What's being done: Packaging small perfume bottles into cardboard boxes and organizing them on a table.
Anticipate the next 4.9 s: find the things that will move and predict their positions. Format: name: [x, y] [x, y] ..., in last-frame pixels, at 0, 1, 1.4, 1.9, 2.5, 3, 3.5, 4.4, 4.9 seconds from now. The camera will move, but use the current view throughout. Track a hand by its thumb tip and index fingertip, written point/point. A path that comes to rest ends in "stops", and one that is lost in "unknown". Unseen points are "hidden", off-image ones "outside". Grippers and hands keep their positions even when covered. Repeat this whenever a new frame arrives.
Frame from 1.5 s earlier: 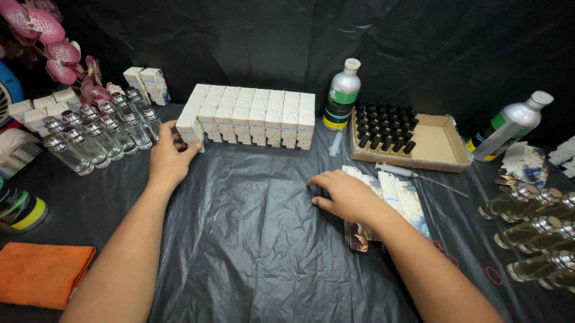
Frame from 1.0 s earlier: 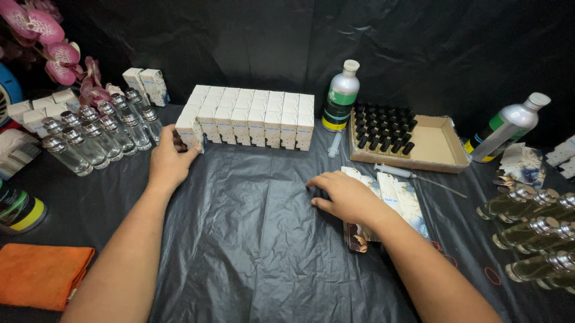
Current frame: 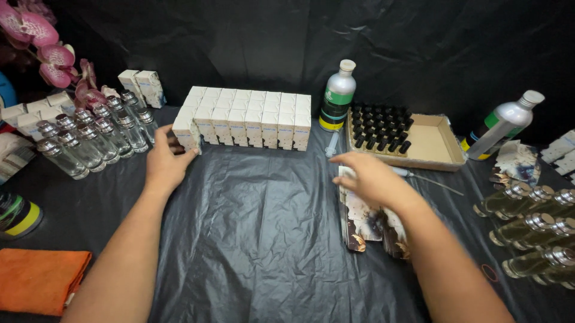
printed cardboard perfume box: [359, 212] [360, 200] [323, 190] [303, 185] [297, 187] [307, 169] [303, 163] [313, 176] [299, 166]
left hand: [196, 150]/[172, 128] [294, 196]/[293, 184] [311, 204]/[316, 199] [293, 189]/[296, 168] [305, 203]/[298, 176] [302, 199]/[304, 199] [299, 192]/[301, 194] [308, 207]/[310, 207] [294, 188]/[295, 195]
right hand: [336, 180]/[333, 161] [360, 175]/[355, 144] [334, 169]/[335, 130] [320, 179]/[322, 142] [299, 183]/[316, 134] [307, 168]/[311, 149] [297, 181]/[299, 175] [320, 158]/[321, 156] [294, 185]/[293, 181]

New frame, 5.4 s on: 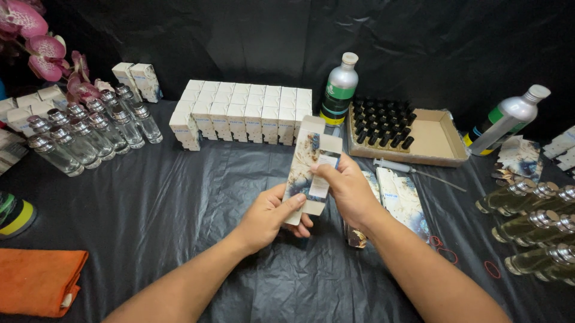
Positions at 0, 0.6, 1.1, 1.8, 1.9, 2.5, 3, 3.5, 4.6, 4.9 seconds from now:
printed cardboard perfume box: [311, 169] [311, 159] [296, 180] [304, 192] [302, 195] [308, 218] stops
left hand: [303, 195]/[305, 203] [289, 191]/[288, 179] [274, 179]/[281, 173] [297, 199]/[289, 156] [298, 200]/[295, 165] [306, 214]/[307, 186] stops
right hand: [311, 165]/[309, 158] [334, 146]/[335, 139] [303, 200]/[290, 165] [299, 211]/[304, 168] [300, 213]/[305, 169] [308, 166]/[307, 164] stops

